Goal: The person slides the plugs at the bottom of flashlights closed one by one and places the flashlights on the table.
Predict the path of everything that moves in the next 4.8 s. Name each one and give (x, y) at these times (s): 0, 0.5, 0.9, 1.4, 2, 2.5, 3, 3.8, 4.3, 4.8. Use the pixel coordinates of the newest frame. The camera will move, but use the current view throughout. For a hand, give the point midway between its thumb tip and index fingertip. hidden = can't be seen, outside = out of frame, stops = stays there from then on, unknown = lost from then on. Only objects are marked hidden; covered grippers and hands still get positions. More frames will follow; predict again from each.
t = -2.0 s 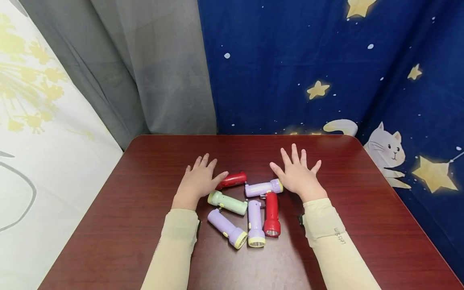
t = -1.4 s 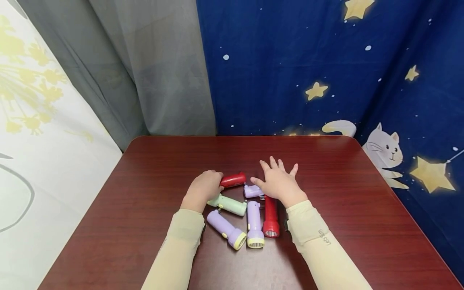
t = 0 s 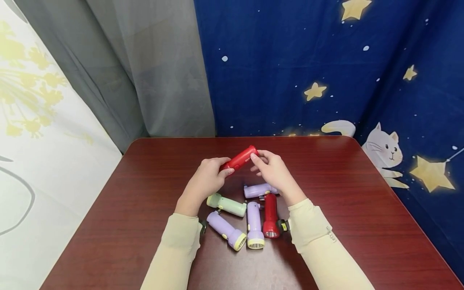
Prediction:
red flashlight: (239, 160) (241, 160) (243, 161) (243, 166) (242, 166) (242, 165) (241, 164) (242, 165) (245, 167) (245, 167)
left hand: (228, 166) (232, 168) (235, 170) (239, 160) (238, 161) (237, 160) (237, 160) (237, 162) (239, 164) (239, 166)
right hand: (248, 154) (249, 152) (248, 152) (242, 157) (239, 157) (239, 154) (237, 154) (237, 157) (239, 160) (239, 163)

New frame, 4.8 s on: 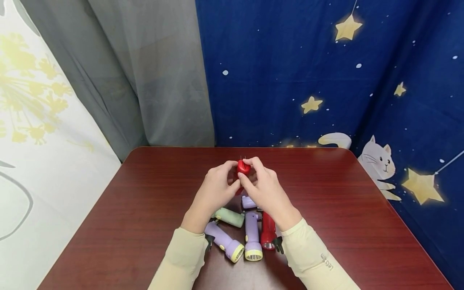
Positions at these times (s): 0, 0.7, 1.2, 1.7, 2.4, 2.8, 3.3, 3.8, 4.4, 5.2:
red flashlight: (243, 175) (244, 176) (244, 176) (243, 175) (237, 173) (215, 163) (187, 156) (182, 158) (180, 159) (175, 169)
left hand: (236, 173) (236, 174) (236, 174) (236, 173) (232, 170) (211, 156) (180, 148) (174, 150) (174, 148) (170, 156)
right hand: (236, 171) (240, 176) (240, 177) (238, 174) (237, 168) (241, 170) (240, 181) (244, 190) (242, 193) (244, 194)

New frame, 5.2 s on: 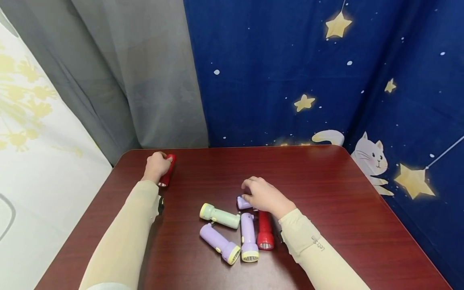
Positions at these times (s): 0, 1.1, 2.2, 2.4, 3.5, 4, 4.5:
red flashlight: (168, 171) (177, 176) stops
purple flashlight with yellow rim: (246, 204) (251, 201) (249, 195) (249, 191) (244, 172) (242, 173) (238, 177)
left hand: (163, 157) (174, 164) (183, 155) (195, 152) (229, 169) (233, 166) (233, 169)
right hand: (238, 194) (245, 201) (242, 194) (241, 190) (236, 171) (237, 169) (235, 172)

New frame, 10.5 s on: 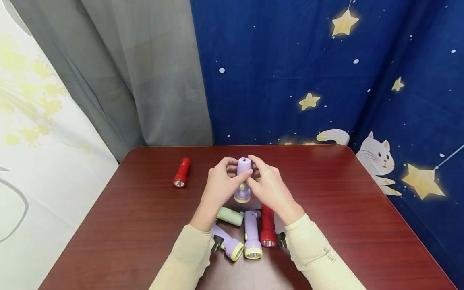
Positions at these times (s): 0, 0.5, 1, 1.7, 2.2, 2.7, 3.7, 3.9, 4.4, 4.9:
purple flashlight with yellow rim: (244, 179) (248, 177) (246, 179) (222, 168) (216, 166) (212, 168) (205, 173) stops
left hand: (240, 167) (241, 168) (242, 173) (218, 162) (210, 161) (207, 163) (199, 169) stops
right hand: (243, 167) (247, 163) (245, 165) (245, 176) (246, 188) (250, 194) (250, 201) (250, 201) (252, 203) (258, 206)

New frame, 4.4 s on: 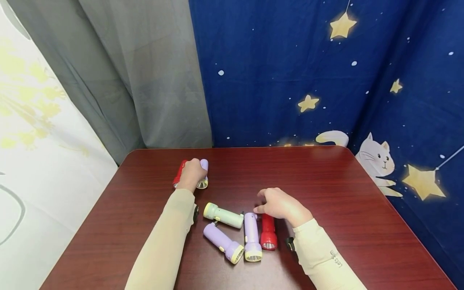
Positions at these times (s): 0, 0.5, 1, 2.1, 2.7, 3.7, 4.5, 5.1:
red flashlight: (268, 229) (268, 229) (268, 228) (268, 222) (261, 201) (251, 191) (243, 184) (242, 184)
left hand: (197, 170) (196, 170) (201, 163) (223, 151) (244, 175) (249, 185) (239, 176) (240, 176)
right hand: (252, 205) (258, 209) (262, 214) (257, 206) (255, 183) (247, 174) (241, 170) (239, 172)

